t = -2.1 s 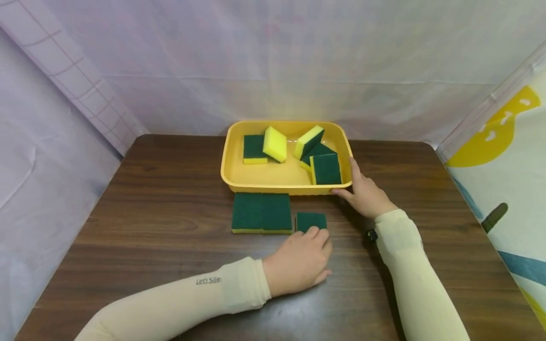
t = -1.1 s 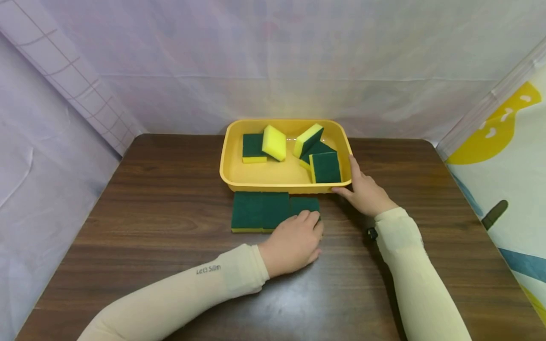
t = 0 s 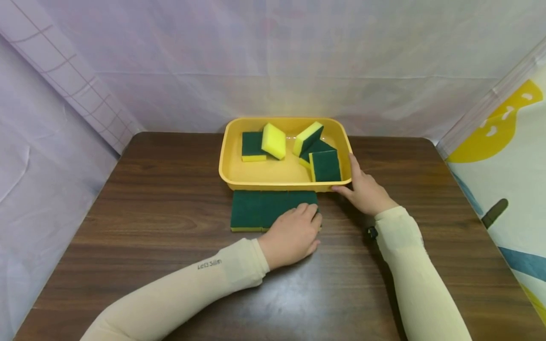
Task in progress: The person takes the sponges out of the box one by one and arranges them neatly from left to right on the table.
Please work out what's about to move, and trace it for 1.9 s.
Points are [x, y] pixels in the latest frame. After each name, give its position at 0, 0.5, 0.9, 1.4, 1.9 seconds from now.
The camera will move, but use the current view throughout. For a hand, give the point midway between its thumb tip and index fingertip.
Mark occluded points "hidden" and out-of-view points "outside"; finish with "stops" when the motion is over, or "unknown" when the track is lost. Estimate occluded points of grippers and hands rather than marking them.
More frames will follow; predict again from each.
left hand: [317, 230] [321, 221] [316, 191] [290, 145] [263, 137]

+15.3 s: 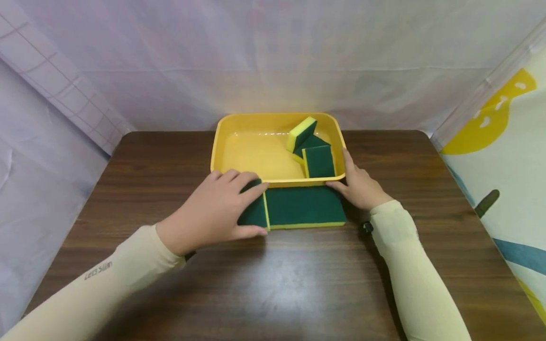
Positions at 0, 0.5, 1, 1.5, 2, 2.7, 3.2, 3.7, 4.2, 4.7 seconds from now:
green and yellow sponge: [253, 207] [246, 250] [243, 265] [240, 264] [241, 255] [240, 250] [241, 250] [241, 258] stops
left hand: [265, 210] [259, 249] [258, 268] [257, 288] [257, 278] [256, 270] [257, 269] [268, 231] [287, 191] [302, 151]

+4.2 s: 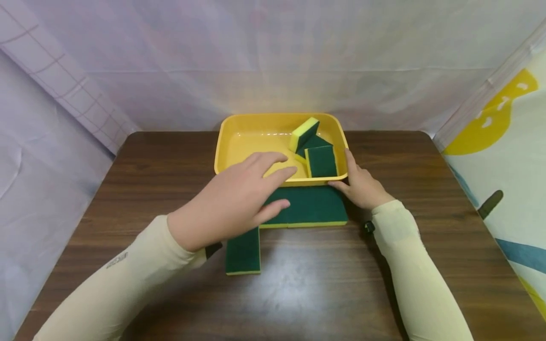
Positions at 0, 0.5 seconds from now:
left hand: [290, 188] [304, 150]

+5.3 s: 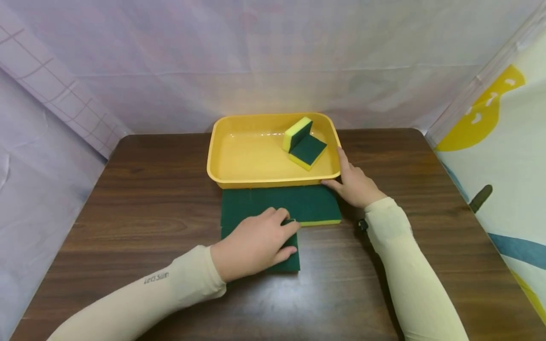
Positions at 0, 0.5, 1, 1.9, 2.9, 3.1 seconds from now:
green and yellow sponge: [284, 247] [281, 262] [276, 255] [270, 246] [271, 251] [271, 251]
left hand: [295, 241] [295, 258] [293, 289] [287, 277] [282, 196] unknown

